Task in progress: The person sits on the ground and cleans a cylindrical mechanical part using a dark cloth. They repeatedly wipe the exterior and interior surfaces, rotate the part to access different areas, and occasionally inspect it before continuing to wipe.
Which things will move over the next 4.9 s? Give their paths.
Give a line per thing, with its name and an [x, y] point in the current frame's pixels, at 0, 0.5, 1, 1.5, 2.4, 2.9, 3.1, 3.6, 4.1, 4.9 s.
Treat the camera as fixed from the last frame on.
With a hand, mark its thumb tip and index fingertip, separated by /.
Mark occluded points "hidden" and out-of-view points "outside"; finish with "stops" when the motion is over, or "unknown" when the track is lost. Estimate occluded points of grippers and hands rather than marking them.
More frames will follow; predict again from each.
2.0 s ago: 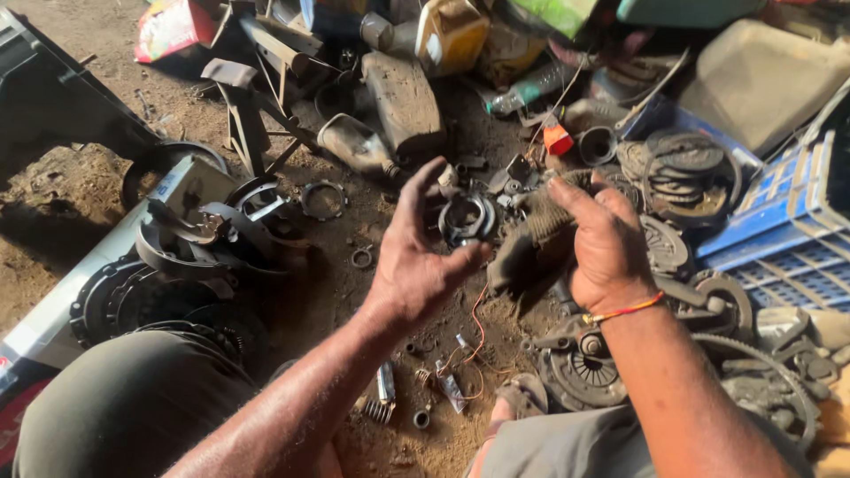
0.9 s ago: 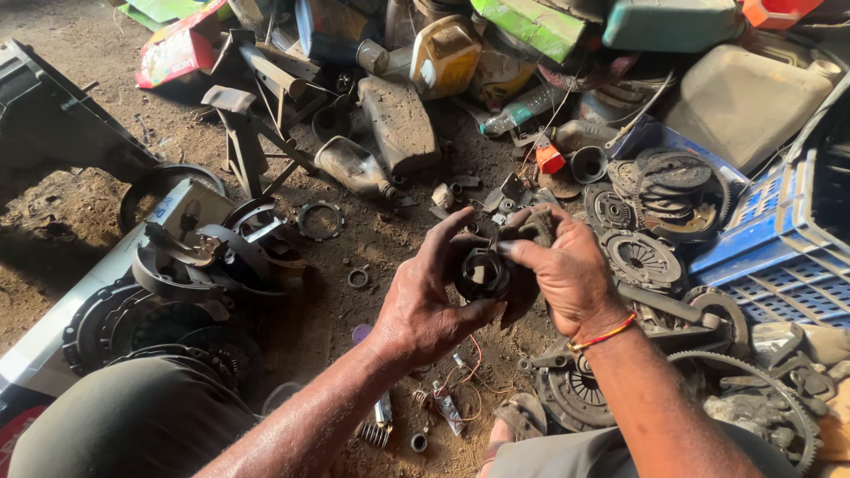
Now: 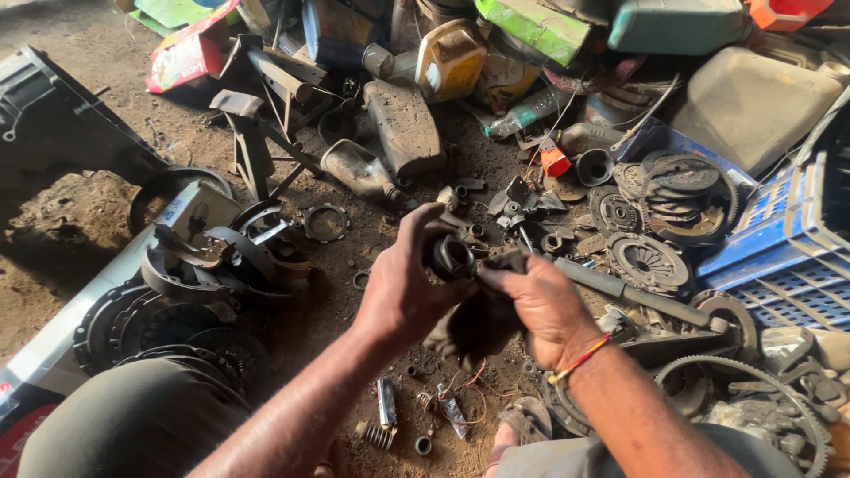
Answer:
cylindrical metal bearing: [450, 258] [472, 256] [449, 248] [452, 253] [450, 249] [437, 247] [435, 247] [419, 245] [423, 250] [430, 259]
dark dirty cloth: [481, 316] [523, 262] [481, 282] [481, 291] [471, 300] [454, 295] [453, 295] [455, 287] [497, 277] [493, 290]
left hand: [472, 290]/[439, 204] [479, 278]/[454, 204] [449, 248]/[437, 226] [455, 247]/[445, 233] [461, 253]/[444, 229] [425, 228]/[439, 234] [416, 227]/[433, 246] [394, 221]/[423, 236] [394, 215]/[436, 229] [401, 223]/[440, 243]
right hand: [483, 269]/[484, 264] [529, 240]/[535, 225] [490, 262]/[479, 249] [487, 264]/[485, 247] [482, 260]/[471, 242] [471, 273]/[457, 248] [466, 274]/[450, 250] [457, 303]/[455, 289] [514, 232]/[507, 227] [527, 229]/[522, 229]

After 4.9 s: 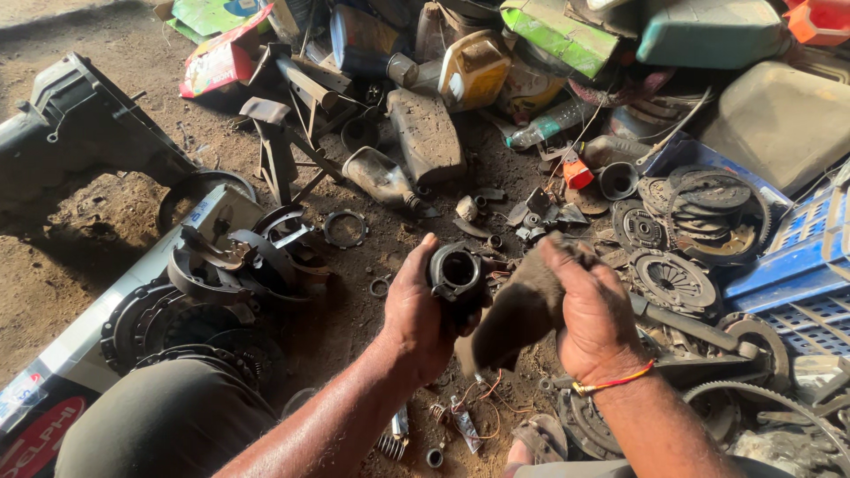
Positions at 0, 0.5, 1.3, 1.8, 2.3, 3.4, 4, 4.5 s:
cylindrical metal bearing: [456, 275] [476, 285] [477, 283] [467, 290] [470, 289] [474, 284] [480, 280] [473, 286]
dark dirty cloth: [518, 308] [493, 324] [486, 306] [554, 283] [511, 296] [474, 353] [488, 351] [474, 349]
left hand: [427, 237]/[466, 259] [461, 257]/[459, 256] [450, 254]/[461, 285] [451, 253]/[492, 283] [443, 240]/[477, 285] [461, 254]/[458, 274] [485, 278]/[482, 258] [473, 267]/[469, 270]
right hand: [555, 248]/[550, 248] [514, 274]/[492, 275] [505, 314]/[482, 309] [597, 234]/[583, 226] [503, 284]/[497, 267] [486, 310]/[462, 309] [504, 295]/[478, 286] [489, 324]/[470, 318]

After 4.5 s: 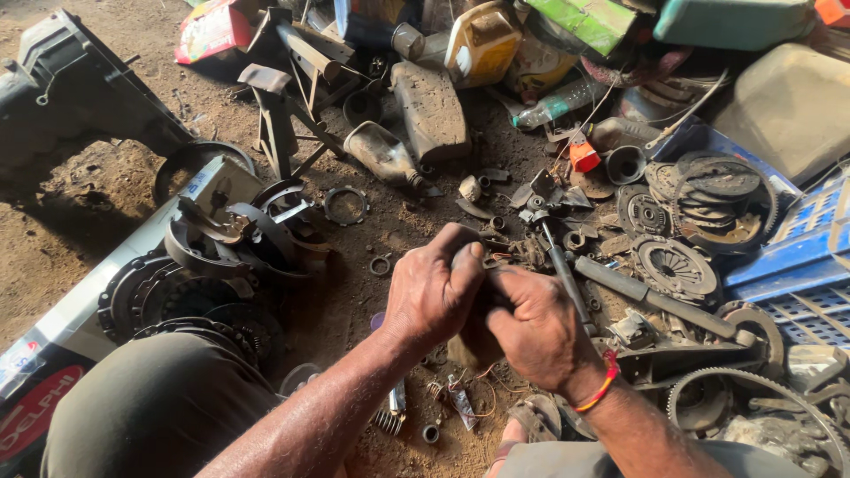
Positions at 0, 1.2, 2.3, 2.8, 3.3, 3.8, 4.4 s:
cylindrical metal bearing: [478, 266] [449, 247] [482, 281] [447, 271] [434, 257] hidden hidden
dark dirty cloth: [477, 329] [474, 299] [520, 259] [481, 252] [476, 251] [510, 301] [481, 270]
left hand: [479, 246]/[473, 248] [420, 212]/[450, 214] [505, 288]/[505, 286] [451, 221]/[462, 233] [432, 209]/[443, 220] [500, 255]/[492, 248] [480, 233]/[481, 249]
right hand: [493, 304]/[474, 297] [491, 270]/[478, 262] [562, 249]/[550, 214] [529, 265]/[523, 229] [514, 260]/[507, 254] [520, 259]/[518, 268] [507, 268]/[494, 261]

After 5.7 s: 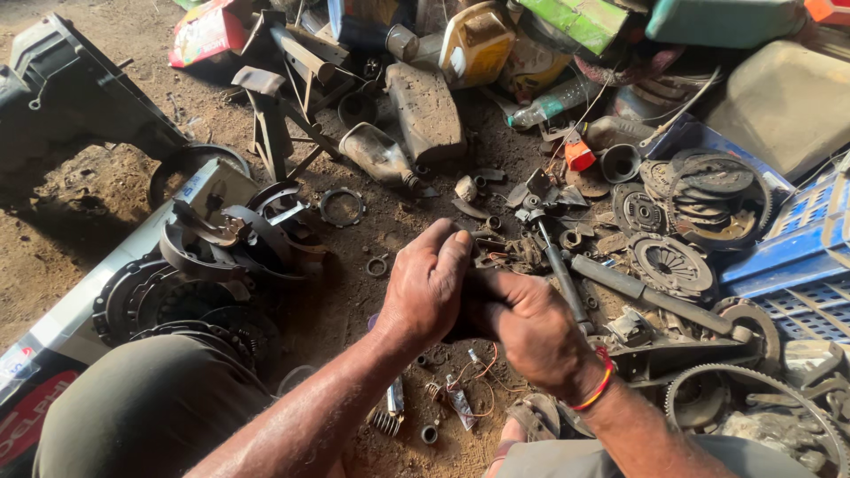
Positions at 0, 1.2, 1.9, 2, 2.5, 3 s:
cylindrical metal bearing: hidden [472, 258] [501, 235] [497, 236] [482, 267] [496, 240]
dark dirty cloth: [473, 303] [482, 308] [518, 288] [517, 289] [480, 307] [510, 293]
left hand: [462, 233]/[462, 251] [480, 231]/[463, 256] [516, 244]/[504, 210] [503, 244]/[497, 233] [485, 236]/[478, 272] [495, 239]/[499, 218]
right hand: [478, 304]/[442, 292] [490, 287]/[464, 286] [532, 242]/[508, 238] [525, 247]/[496, 238] [491, 285]/[466, 280] [518, 253]/[490, 247]

